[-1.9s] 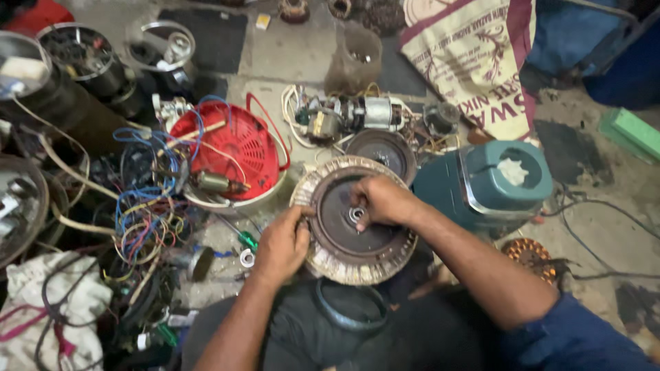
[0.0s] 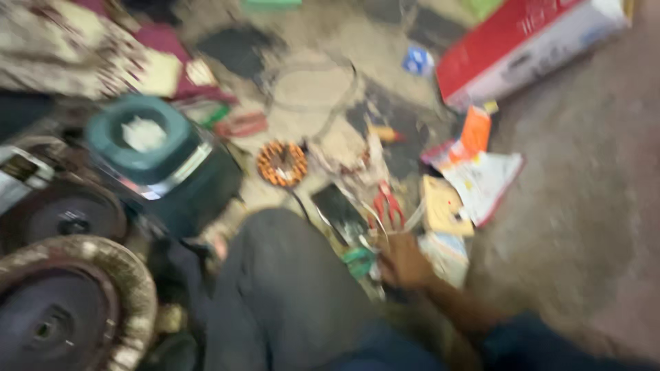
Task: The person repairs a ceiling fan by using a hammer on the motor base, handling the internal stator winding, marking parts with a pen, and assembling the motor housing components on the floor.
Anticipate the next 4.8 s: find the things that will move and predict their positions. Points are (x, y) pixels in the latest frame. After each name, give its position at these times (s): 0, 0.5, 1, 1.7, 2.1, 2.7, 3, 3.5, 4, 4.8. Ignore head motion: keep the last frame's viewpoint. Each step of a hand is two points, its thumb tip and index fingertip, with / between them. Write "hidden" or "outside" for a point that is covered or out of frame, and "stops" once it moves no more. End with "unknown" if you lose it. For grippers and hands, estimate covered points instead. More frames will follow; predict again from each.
dark round motor base with bearing: (43, 325) (43, 325) (43, 325) (43, 325) (43, 325) (43, 325) (43, 325) (94, 341) (90, 350) (82, 357)
hammer with steel handle: hidden hidden hidden outside outside outside (152, 310) (135, 311) (122, 322) (129, 329)
right hand: (383, 267)/(376, 244) (342, 251)/(339, 237) (308, 218)/(307, 214) (211, 269)/(205, 264) (208, 304)/(197, 300) outside (131, 350)/(138, 336) (128, 327)/(156, 329) (110, 338)/(141, 329) (133, 341)/(159, 329)

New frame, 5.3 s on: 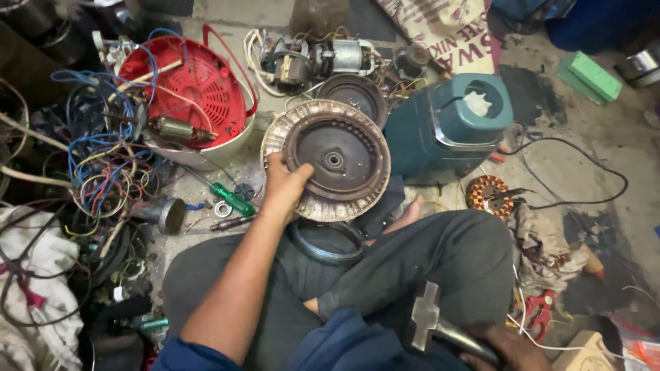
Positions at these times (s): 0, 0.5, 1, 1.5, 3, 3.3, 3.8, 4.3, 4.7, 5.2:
dark round motor base with bearing: (334, 159) (338, 154) (415, 155) (386, 156) (331, 155) (330, 154) (328, 157) (330, 157) (335, 156) (342, 158)
hammer with steel handle: (454, 333) (393, 303) (393, 303) (393, 303) (393, 303) (393, 303) (393, 303) (393, 303) (393, 303) (399, 319)
copper-wound fan stator: (489, 197) (489, 197) (545, 226) (509, 190) (382, 135) (361, 142) (344, 132) (332, 142) (342, 150) (345, 151)
left hand: (310, 168)/(293, 152) (300, 160)/(278, 156) (356, 163)/(353, 143) (494, 175)/(506, 154) (295, 142)/(284, 140) (295, 142)/(284, 141) (293, 138)/(285, 142) (291, 136)/(289, 137) (309, 142)/(286, 120) (361, 184)/(314, 122)
right hand: (467, 357)/(468, 326) (537, 266)/(538, 260) (566, 219)/(570, 218) (568, 168)/(555, 160) (373, 177)/(381, 87) (360, 183)/(354, 94) (355, 170)/(325, 92) (348, 176)/(311, 105) (381, 170)/(388, 156) (403, 339)/(397, 313)

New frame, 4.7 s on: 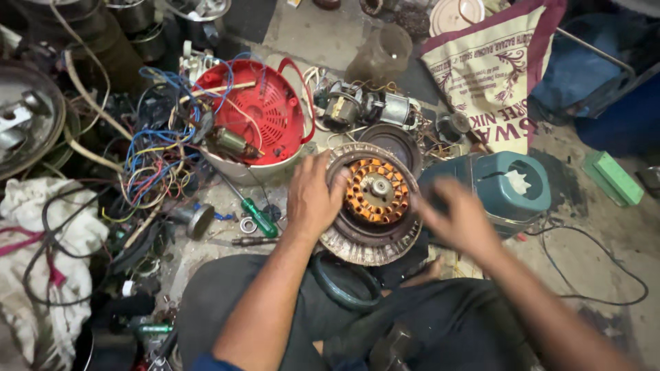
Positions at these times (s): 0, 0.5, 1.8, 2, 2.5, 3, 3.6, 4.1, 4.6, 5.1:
hammer with steel handle: (396, 356) outside (435, 193) (423, 199) (423, 194) (428, 192) (537, 263) (528, 287) (523, 267) (540, 271)
copper-wound fan stator: (376, 191) (380, 192) (381, 193) (381, 195) (381, 196) (381, 195) (385, 188) (389, 196) (382, 192) (382, 192)
blue-grey metal rotor ring: (345, 281) (345, 281) (345, 281) (345, 281) (345, 281) (345, 281) (345, 281) (345, 281) (344, 285) (384, 291)
left hand: (349, 178)/(330, 152) (391, 228)/(358, 160) (388, 230)/(355, 162) (388, 230)/(354, 163) (386, 229)/(355, 163) (386, 229)/(354, 164) (392, 227)/(374, 164) (389, 224)/(400, 164) (374, 308)/(362, 292) (412, 313)/(386, 290)
right hand: (412, 218)/(420, 206) outside/(398, 368) (427, 207)/(433, 187) (420, 210)/(426, 193) (420, 207)/(426, 188) (425, 209)/(429, 189) (514, 273)/(531, 265) (524, 295)/(530, 286) (513, 274)/(520, 266) (544, 263)/(556, 254)

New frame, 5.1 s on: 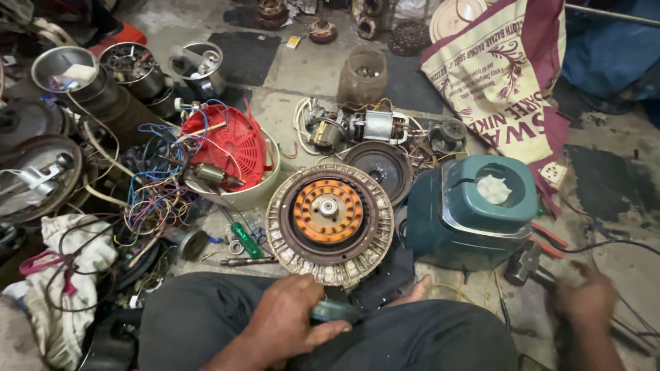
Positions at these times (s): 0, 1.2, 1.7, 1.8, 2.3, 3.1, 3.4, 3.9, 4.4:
dark round motor base with bearing: (329, 215) (329, 215) (330, 216) (334, 217) (336, 225) (334, 221) (337, 220) (326, 204) (303, 197)
hammer with steel handle: (552, 283) (539, 268) stops
copper-wound fan stator: (328, 210) (328, 210) (330, 213) (333, 214) (339, 225) (336, 218) (339, 217) (323, 201) (304, 198)
blue-grey metal rotor ring: (325, 307) (327, 209) (331, 215) (334, 216) (338, 226) (338, 222) (341, 219) (326, 203) (304, 200)
left hand: (342, 328)/(315, 305) (297, 196)/(304, 173) (285, 181)/(291, 177) (291, 180)/(298, 184) (315, 201)/(308, 192) (313, 199)/(318, 200) (314, 197)/(321, 199) (283, 191)/(298, 187) (268, 183)/(277, 178)
right hand: (560, 274)/(575, 261) (360, 204)/(357, 184) (395, 192)/(390, 185) (391, 197)/(383, 196) (373, 202)/(372, 195) (344, 228)/(347, 193) (328, 241)/(352, 208) (413, 210)/(420, 201) (392, 169)/(410, 157)

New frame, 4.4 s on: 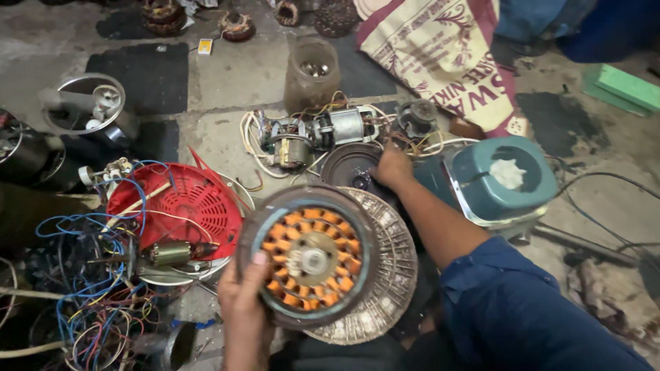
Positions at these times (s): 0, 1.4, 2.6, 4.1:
dark round motor base with bearing: (307, 258) (427, 302) (348, 262) hidden
copper-wound fan stator: (310, 260) hidden (354, 258) hidden
blue-grey metal rotor ring: (309, 260) hidden (352, 258) hidden
round motor cover with cream rim and dark interior: (357, 175) (481, 121) (486, 174) outside
left hand: (258, 258)/(265, 241) (436, 351)/(421, 309) (317, 244)/(302, 238) outside/(269, 358)
right hand: (372, 171)/(388, 152) (566, 80)/(556, 56) (551, 125)/(589, 126) (424, 278)/(426, 266)

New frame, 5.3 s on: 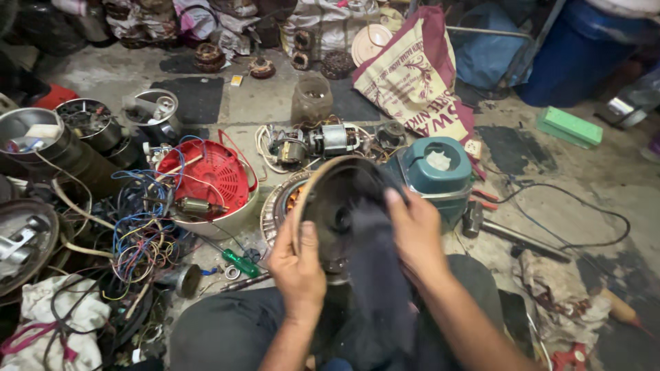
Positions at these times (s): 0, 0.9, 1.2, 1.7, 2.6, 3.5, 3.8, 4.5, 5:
round motor cover with cream rim and dark interior: (348, 218) (326, 215) (344, 216) (368, 247) (299, 271) (199, 244) (282, 241) (323, 287) (345, 317)
dark navy cloth: (377, 273) (332, 300) (370, 315) (357, 293) (334, 256) (366, 366) hidden hidden hidden
blue marker pen: hidden hidden hidden hidden hidden hidden outside (180, 337) (129, 323)
left hand: (309, 224)/(301, 205) (312, 225)/(296, 205) (338, 237)/(320, 214) (355, 316)/(330, 267) (251, 271)/(255, 266) (213, 257)/(218, 251) (226, 269)/(227, 264) (177, 344)/(175, 343) (155, 328)/(133, 322)
right hand: (373, 209)/(370, 215) (334, 261)/(331, 246) (349, 249)/(357, 237) (373, 249)/(363, 238) (350, 279)/(352, 272) (389, 364)/(382, 357) (377, 298)/(373, 290) (346, 265)/(349, 250) (369, 299)/(374, 286)

